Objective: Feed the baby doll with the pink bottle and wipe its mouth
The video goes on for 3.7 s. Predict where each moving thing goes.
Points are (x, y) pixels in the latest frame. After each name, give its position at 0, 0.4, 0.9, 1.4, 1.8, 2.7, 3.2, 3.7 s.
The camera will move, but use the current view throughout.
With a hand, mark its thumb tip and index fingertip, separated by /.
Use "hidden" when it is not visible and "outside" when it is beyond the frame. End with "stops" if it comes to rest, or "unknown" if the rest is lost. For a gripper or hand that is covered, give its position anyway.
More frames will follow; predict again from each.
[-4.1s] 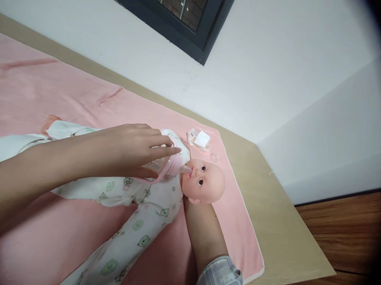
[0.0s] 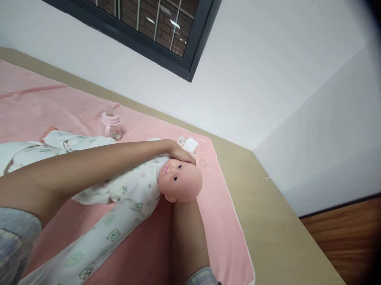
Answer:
baby doll in white patterned onesie: (122, 180) (121, 180) (125, 181) (123, 172) stops
white folded wipe: (190, 146) (190, 146) (190, 146) (190, 146) (190, 143) (173, 150) (164, 179) (164, 181)
left hand: (196, 168)/(187, 175) (197, 168)/(193, 173) (197, 175)/(193, 179) (187, 149)/(188, 150) (193, 141)/(182, 143) (173, 148)/(171, 148) (166, 173)/(155, 175) (168, 175)/(165, 180)

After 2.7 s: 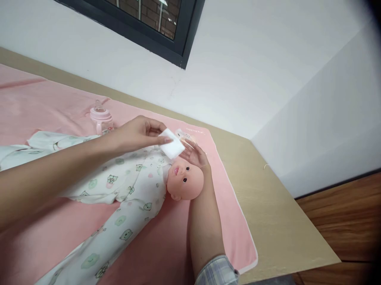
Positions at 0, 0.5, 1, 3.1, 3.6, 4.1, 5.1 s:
white folded wipe: (171, 144) (164, 174) (165, 176) (174, 170) (174, 168) (169, 168) (169, 165)
left hand: (173, 143)/(170, 143) (167, 169)/(156, 172) (169, 171)/(166, 176) (169, 166)/(175, 173) (168, 163)/(176, 170) (171, 169)/(169, 174) (169, 165)/(169, 168)
right hand: (195, 143)/(187, 140) (191, 143)/(185, 140) (189, 144)/(183, 141) (187, 144)/(181, 141) unknown

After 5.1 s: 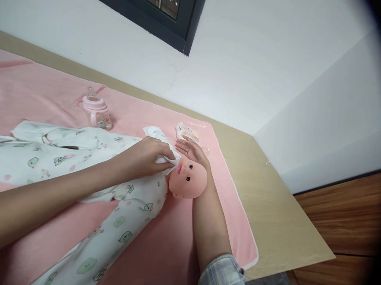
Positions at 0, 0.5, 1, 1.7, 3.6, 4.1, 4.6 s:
white folded wipe: (170, 162) (175, 155) (177, 165) (175, 161) (193, 132) stops
left hand: (171, 162)/(170, 166) (171, 156)/(176, 161) (170, 164)/(179, 170) (172, 159)/(178, 162) (87, 69)/(86, 60) (90, 109)/(90, 90) unknown
right hand: (189, 139)/(184, 137) (189, 139)/(184, 135) (189, 138)/(183, 136) (189, 139)/(183, 136) (195, 136)/(201, 127) (206, 144)/(209, 140) (206, 152)/(211, 143)

